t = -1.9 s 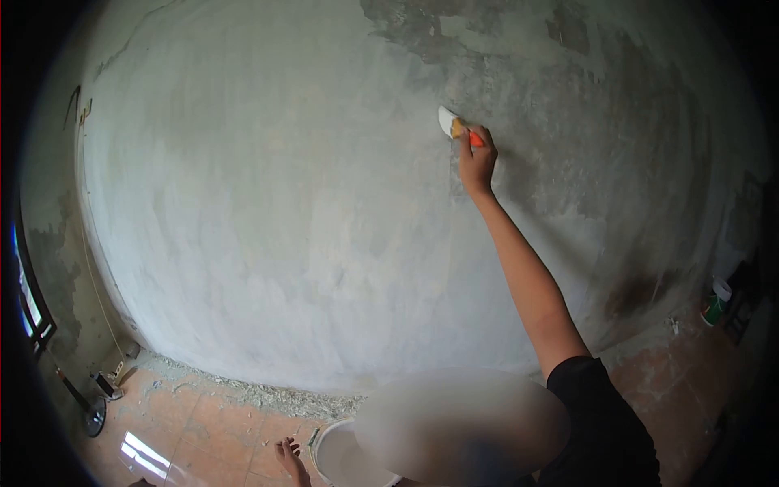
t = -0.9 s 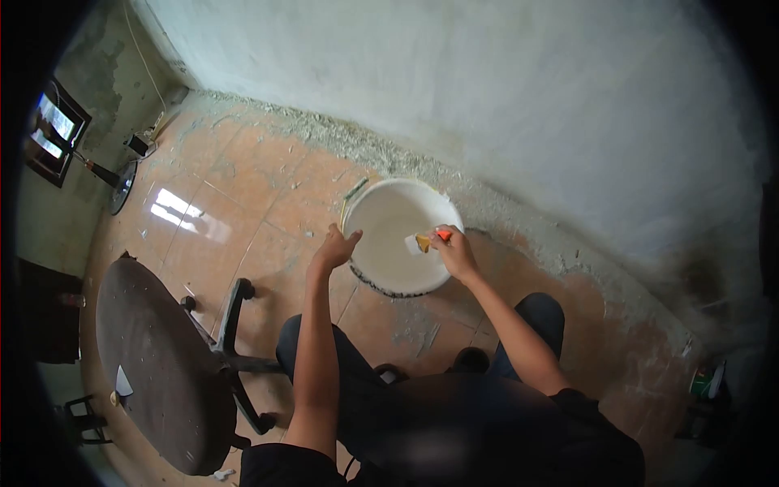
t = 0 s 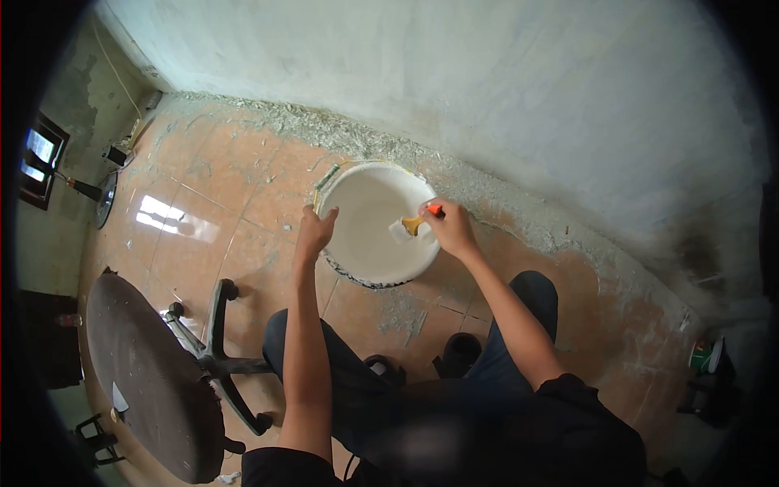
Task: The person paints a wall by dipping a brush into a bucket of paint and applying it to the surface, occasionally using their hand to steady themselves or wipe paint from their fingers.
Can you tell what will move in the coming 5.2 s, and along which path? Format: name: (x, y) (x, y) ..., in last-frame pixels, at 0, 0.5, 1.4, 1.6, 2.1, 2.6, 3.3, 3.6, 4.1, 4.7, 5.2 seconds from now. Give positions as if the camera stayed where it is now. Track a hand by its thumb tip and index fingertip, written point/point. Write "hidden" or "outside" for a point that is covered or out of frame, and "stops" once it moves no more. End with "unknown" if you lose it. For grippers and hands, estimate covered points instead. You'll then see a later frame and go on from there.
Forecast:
paintbrush with yellow and orange handle: (413, 224) (430, 223) (428, 240) (430, 236) (428, 221) (422, 214) (397, 215) (403, 216) stops
left hand: (336, 208)/(311, 207) (339, 200)/(306, 196) (327, 184)/(312, 187) (326, 179)/(322, 184) (330, 182)/(318, 182) (365, 212)/(350, 216) (427, 256)/(419, 248) (432, 258)/(422, 247) (440, 267)/(425, 248) (431, 268)/(387, 224) (438, 274)/(411, 236)
right hand: (423, 212)/(424, 212) (457, 214)/(454, 216) (447, 246)/(454, 251) (447, 244)/(452, 250) (444, 227)/(442, 243) (433, 214)/(430, 221) (418, 209)/(412, 214) (426, 211)/(420, 214) (429, 208)/(424, 213) (426, 214)/(419, 227) (422, 210)/(413, 220)

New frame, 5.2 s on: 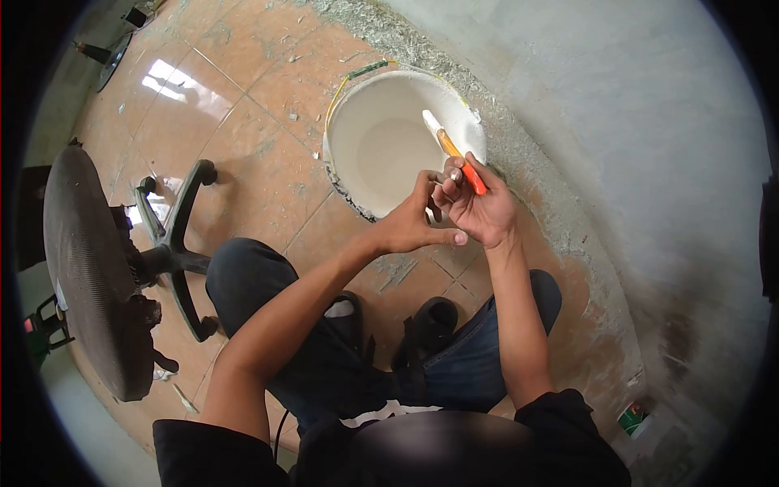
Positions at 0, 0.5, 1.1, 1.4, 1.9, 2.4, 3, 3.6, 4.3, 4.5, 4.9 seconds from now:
paintbrush with yellow and orange handle: (452, 149) (449, 146) (464, 140) (465, 140) (440, 156) (460, 150) (453, 166) (458, 161) (471, 154) (467, 156) (462, 151)
left hand: (463, 242)/(445, 180) (464, 232)/(466, 212) (472, 242)/(472, 208) (469, 235)/(473, 209) (467, 251)/(468, 215) (463, 246)/(469, 225) (467, 260)/(463, 220) (469, 259)/(466, 233) (442, 261)/(440, 246) (412, 211)/(406, 202) (399, 180)/(374, 173)
right hand: (474, 156)/(462, 164) (473, 153)/(468, 161) (491, 151)/(484, 157) (490, 153)/(485, 159) (466, 161)/(461, 172) (488, 160)/(484, 167) (474, 170)/(464, 182) (479, 172)/(473, 178) (494, 164)/(488, 172) (487, 162)/(480, 171) (486, 157)/(481, 165)

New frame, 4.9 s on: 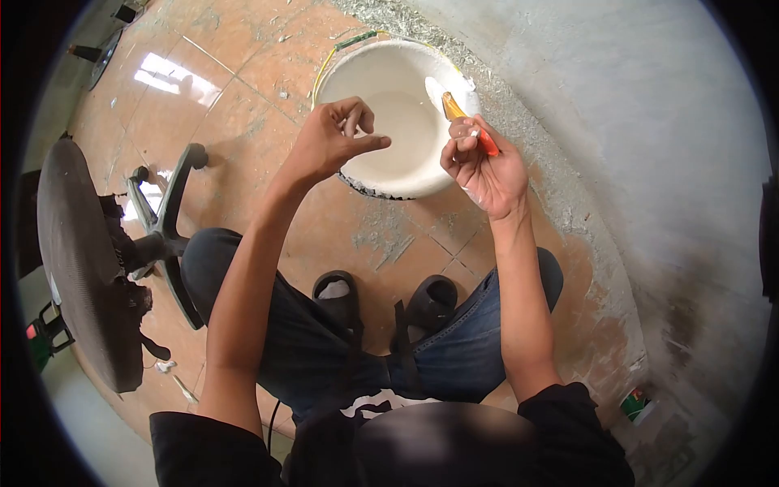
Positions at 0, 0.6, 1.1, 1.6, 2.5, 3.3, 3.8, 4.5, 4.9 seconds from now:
paintbrush with yellow and orange handle: (454, 112) (436, 116) (438, 110) (441, 111) (451, 115) (436, 118) (441, 113) stops
left hand: (388, 144)/(360, 138) (465, 272)/(446, 172) (469, 257)/(429, 167) (459, 270)/(463, 196) (450, 262)/(481, 201) (465, 193)/(449, 201) (450, 177)/(454, 195) (453, 175)/(456, 195) (463, 202)/(454, 197)
right hand: (480, 119)/(474, 125) (469, 115)/(462, 118) (470, 113)/(455, 113) (472, 113)/(461, 114) (483, 118)/(478, 120) (469, 119)/(461, 123) (477, 114)/(468, 117) stops

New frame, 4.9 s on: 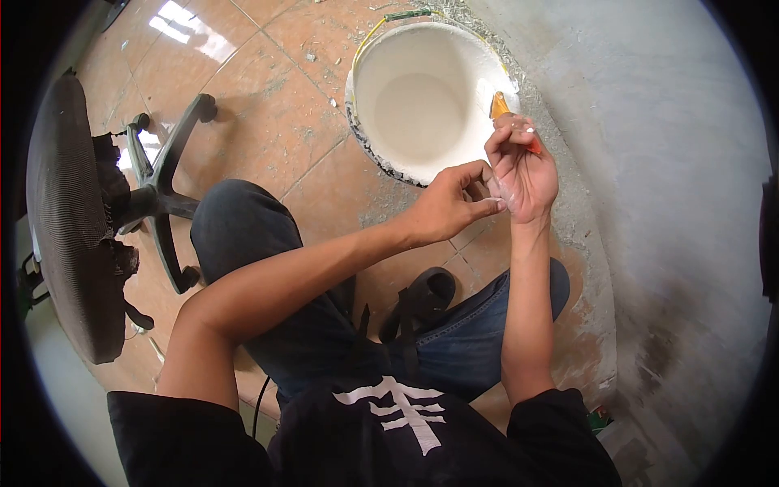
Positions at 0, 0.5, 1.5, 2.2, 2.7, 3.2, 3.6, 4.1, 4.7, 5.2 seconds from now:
paintbrush with yellow and orange handle: (499, 108) (499, 113) (491, 158) (481, 146) (490, 150) (492, 152) (495, 157) (532, 153) (507, 144) (515, 149)
left hand: (501, 204)/(491, 198) (494, 218)/(474, 211) (512, 240)/(483, 230) (517, 182)/(499, 200) (504, 127)/(498, 158) (516, 106)/(506, 127) (488, 85)/(475, 120) (449, 57)/(457, 63) (401, 44)/(408, 29) (345, 23)/(340, 7)
right hand: (533, 121)/(527, 122) (522, 122)/(516, 127) (511, 165)/(508, 177) (500, 154)/(496, 166) (500, 155)/(495, 168) (505, 164)/(508, 167) (507, 168)/(514, 159) (547, 150)/(538, 154) (548, 144)/(532, 156) (545, 176)/(530, 177)

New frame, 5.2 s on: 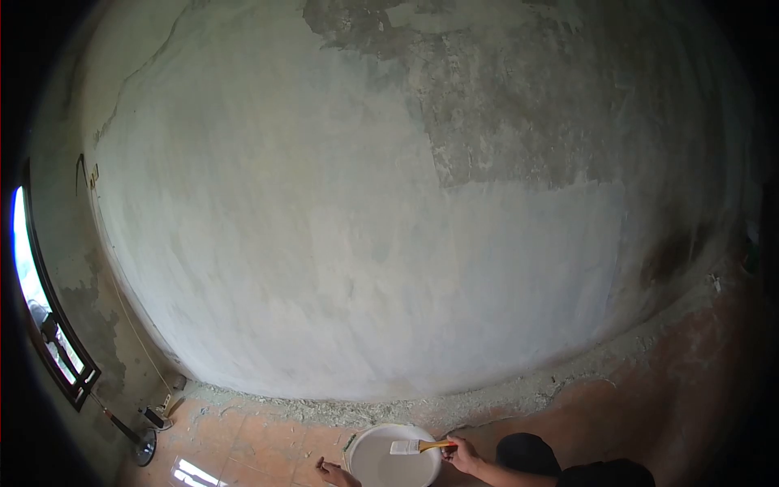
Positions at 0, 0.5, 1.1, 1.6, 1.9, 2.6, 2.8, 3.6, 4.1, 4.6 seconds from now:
paintbrush with yellow and orange handle: (426, 446) (420, 390) (421, 280) (403, 68) (388, 68) (409, 127) (420, 154) (395, 90) (378, 109) (375, 106)
left hand: (330, 465)/(322, 460) (348, 477)/(360, 473) (346, 480)/(356, 484) (351, 476)/(357, 480) stops
right hand: (448, 436)/(446, 443) (456, 384)/(453, 394) (466, 265)/(467, 278) (416, 74)/(426, 68) (399, 82)/(398, 72) (416, 147)/(421, 145) (429, 178)/(434, 177) (407, 112)/(409, 107) (382, 118)/(385, 112) (381, 107)/(382, 100)

